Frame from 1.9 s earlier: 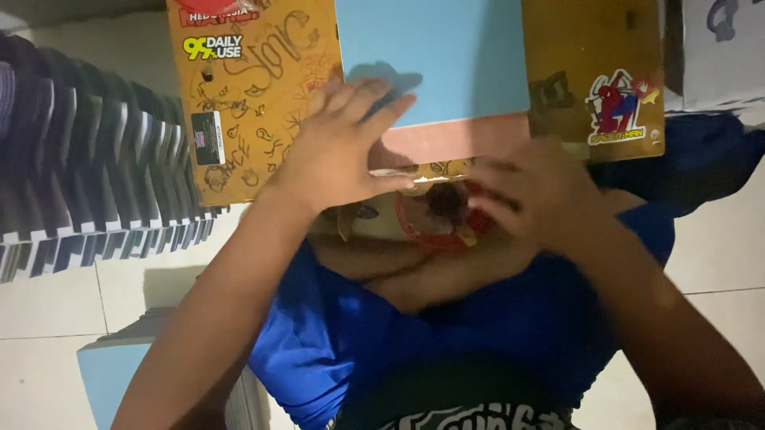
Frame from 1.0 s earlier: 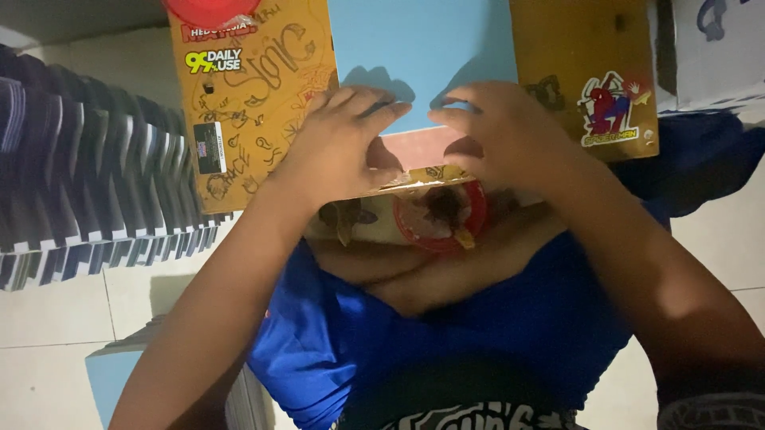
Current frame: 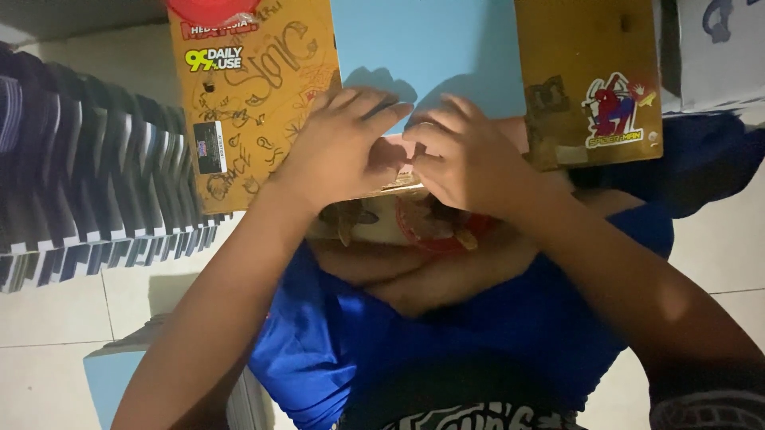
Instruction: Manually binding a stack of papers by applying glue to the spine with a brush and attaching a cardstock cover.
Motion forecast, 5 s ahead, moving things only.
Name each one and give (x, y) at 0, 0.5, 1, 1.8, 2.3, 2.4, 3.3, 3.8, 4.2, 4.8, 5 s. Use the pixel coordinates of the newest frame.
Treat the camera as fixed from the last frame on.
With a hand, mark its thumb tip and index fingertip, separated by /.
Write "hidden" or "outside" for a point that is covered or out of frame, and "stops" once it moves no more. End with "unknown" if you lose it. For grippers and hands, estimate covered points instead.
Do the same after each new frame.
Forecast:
pink cardstock spine strip: (406, 147) (402, 146) (402, 137) (408, 137) (423, 137) (424, 135) (447, 131) (474, 125) (488, 124) (502, 123) (501, 124)
left hand: (400, 161)/(408, 110) (396, 148)/(404, 108) (404, 134)/(392, 121) (405, 134)/(387, 121) (407, 136)/(386, 129) (406, 136)/(388, 127) (435, 132)/(424, 128) (436, 126)/(452, 122) (450, 124)/(459, 127) (466, 113)/(472, 121) (457, 118)/(469, 125)
right hand: (414, 163)/(423, 162) (417, 137)/(426, 140) (415, 115)/(428, 125) (411, 132)/(427, 117) (472, 126)/(466, 122) (472, 128)/(457, 121) (476, 132)/(483, 113) (486, 118)/(482, 111) (502, 119)/(493, 107) (510, 116)/(505, 100) (514, 123)/(509, 97)

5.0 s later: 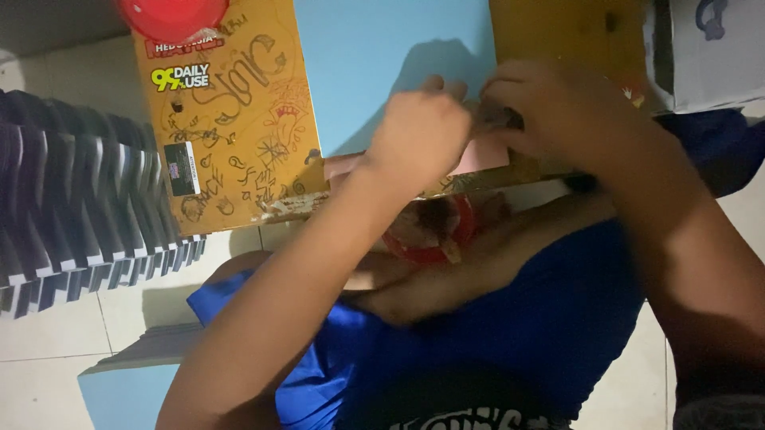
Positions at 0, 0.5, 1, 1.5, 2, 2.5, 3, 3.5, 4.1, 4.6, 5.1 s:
pink cardstock spine strip: (477, 141) (479, 144) (426, 146) (417, 149) (376, 155) (372, 159) (375, 151) (403, 139) (417, 129) (419, 124) (419, 122)
left hand: (438, 128)/(451, 135) (449, 125)/(458, 131) (387, 151)/(407, 134) (338, 158)/(339, 162) (358, 149)/(346, 146) (333, 156)/(351, 132) (327, 150)/(346, 129) (331, 155)/(343, 119) (436, 212)/(410, 142) (435, 206)/(407, 137) (423, 189)/(404, 134)
right hand: (496, 134)/(491, 107) (503, 133)/(490, 106) (502, 131)/(492, 108) (499, 130)/(487, 102) (389, 142)/(352, 115) (388, 143)/(354, 117) (388, 143)/(353, 110) (427, 126)/(386, 99) (418, 118)/(384, 85) (428, 160)/(426, 131) (455, 178)/(456, 164)

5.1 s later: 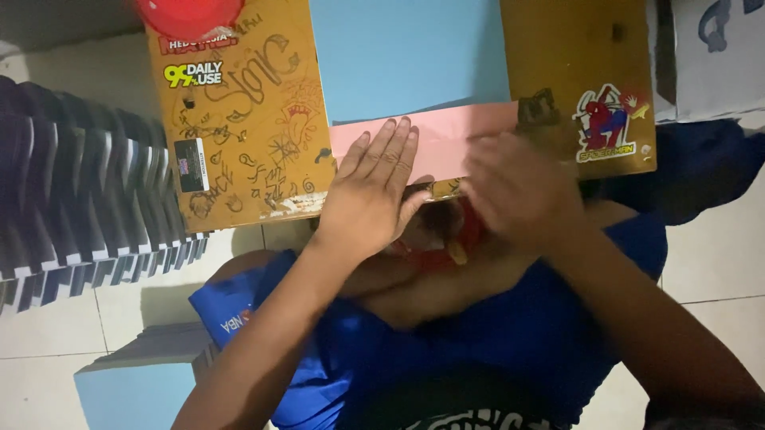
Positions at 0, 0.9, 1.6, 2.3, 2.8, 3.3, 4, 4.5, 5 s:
left hand: (430, 190)/(413, 135) (408, 174)/(411, 135) (415, 140)/(387, 68) (422, 112)/(380, 21) (418, 99)/(379, 21) (389, 79)/(370, 22) (358, 157)/(330, 91) (353, 158)/(322, 97) (354, 159)/(316, 95)
right hand: (464, 179)/(465, 165) (455, 180)/(456, 122) (424, 133)/(440, 42) (429, 121)/(432, 1) (426, 117)/(425, 24) (429, 92)/(429, 24) (492, 135)/(505, 63) (495, 134)/(515, 65) (496, 134)/(516, 63)

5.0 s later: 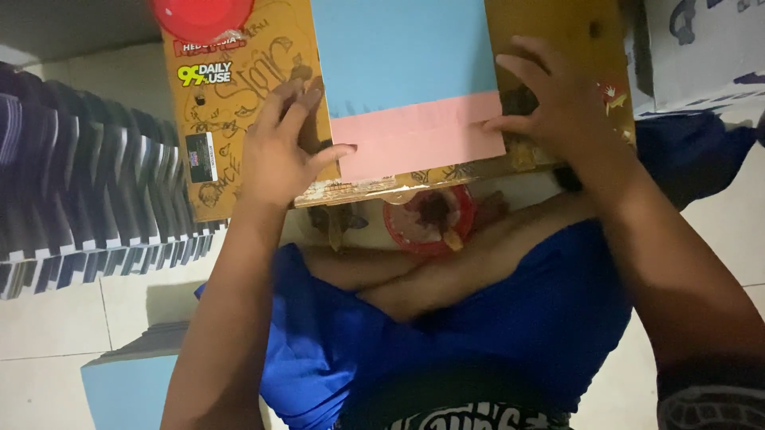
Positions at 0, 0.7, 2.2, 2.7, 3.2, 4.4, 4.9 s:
left hand: (352, 149)/(317, 90) (356, 145)/(325, 84) (409, 127)/(410, 71) (386, 131)/(376, 71) (479, 119)/(500, 63) (375, 178)/(358, 125) (393, 183)/(357, 121)
right hand: (486, 126)/(502, 59) (484, 124)/(499, 62) (479, 123)/(492, 67) (490, 127)/(512, 66) (581, 80)/(572, 31) (499, 167)/(510, 107) (495, 153)/(504, 93)

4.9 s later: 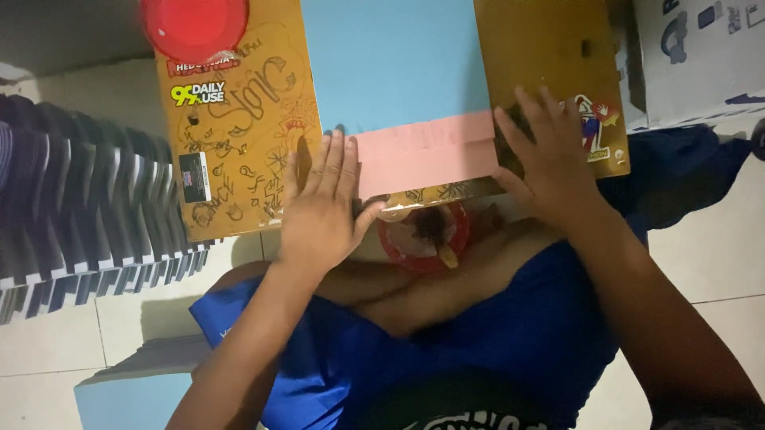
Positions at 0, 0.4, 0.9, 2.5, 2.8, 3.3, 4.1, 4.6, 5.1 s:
left hand: (388, 202)/(351, 141) (435, 216)/(394, 144) (416, 170)/(384, 108) (323, 18)/outside (372, 170)/(322, 78) (353, 170)/(320, 105) (342, 171)/(306, 111) (356, 172)/(321, 103) (371, 167)/(331, 93)
right hand: (489, 171)/(498, 112) (420, 217)/(433, 137) (412, 188)/(411, 123) (409, 34)/outside (460, 162)/(469, 73) (463, 150)/(473, 81) (480, 147)/(484, 77) (478, 154)/(478, 66) (459, 151)/(462, 75)

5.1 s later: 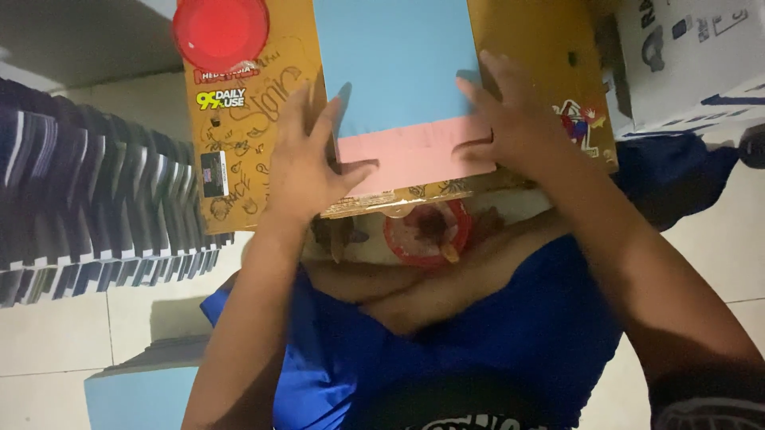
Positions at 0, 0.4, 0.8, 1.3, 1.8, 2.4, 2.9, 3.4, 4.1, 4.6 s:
blue-covered paper booklet: (399, 64) (399, 64) (399, 64) (399, 64) (399, 64) (399, 64) (399, 64) (399, 64) (412, 53) (409, 37)
pink cardstock spine strip: (412, 137) (412, 137) (412, 137) (412, 137) (412, 137) (412, 137) (412, 137) (412, 137) (413, 123) (413, 108)
left hand: (378, 163)/(344, 92) (384, 154)/(358, 94) (398, 158)/(361, 84) (410, 160)/(367, 75) (400, 146)/(368, 58) (330, 119)/(301, 78) (400, 157)/(415, 155) (393, 156)/(403, 142) (414, 121)/(412, 98) (414, 96)/(413, 78)
right hand: (460, 152)/(463, 81) (448, 152)/(447, 88) (431, 161)/(439, 80) (419, 161)/(434, 72) (415, 160)/(436, 74) (521, 87)/(536, 50) (532, 75)/(531, 58) (534, 75)/(533, 55) (540, 71)/(533, 55) (571, 55)/(505, 66)

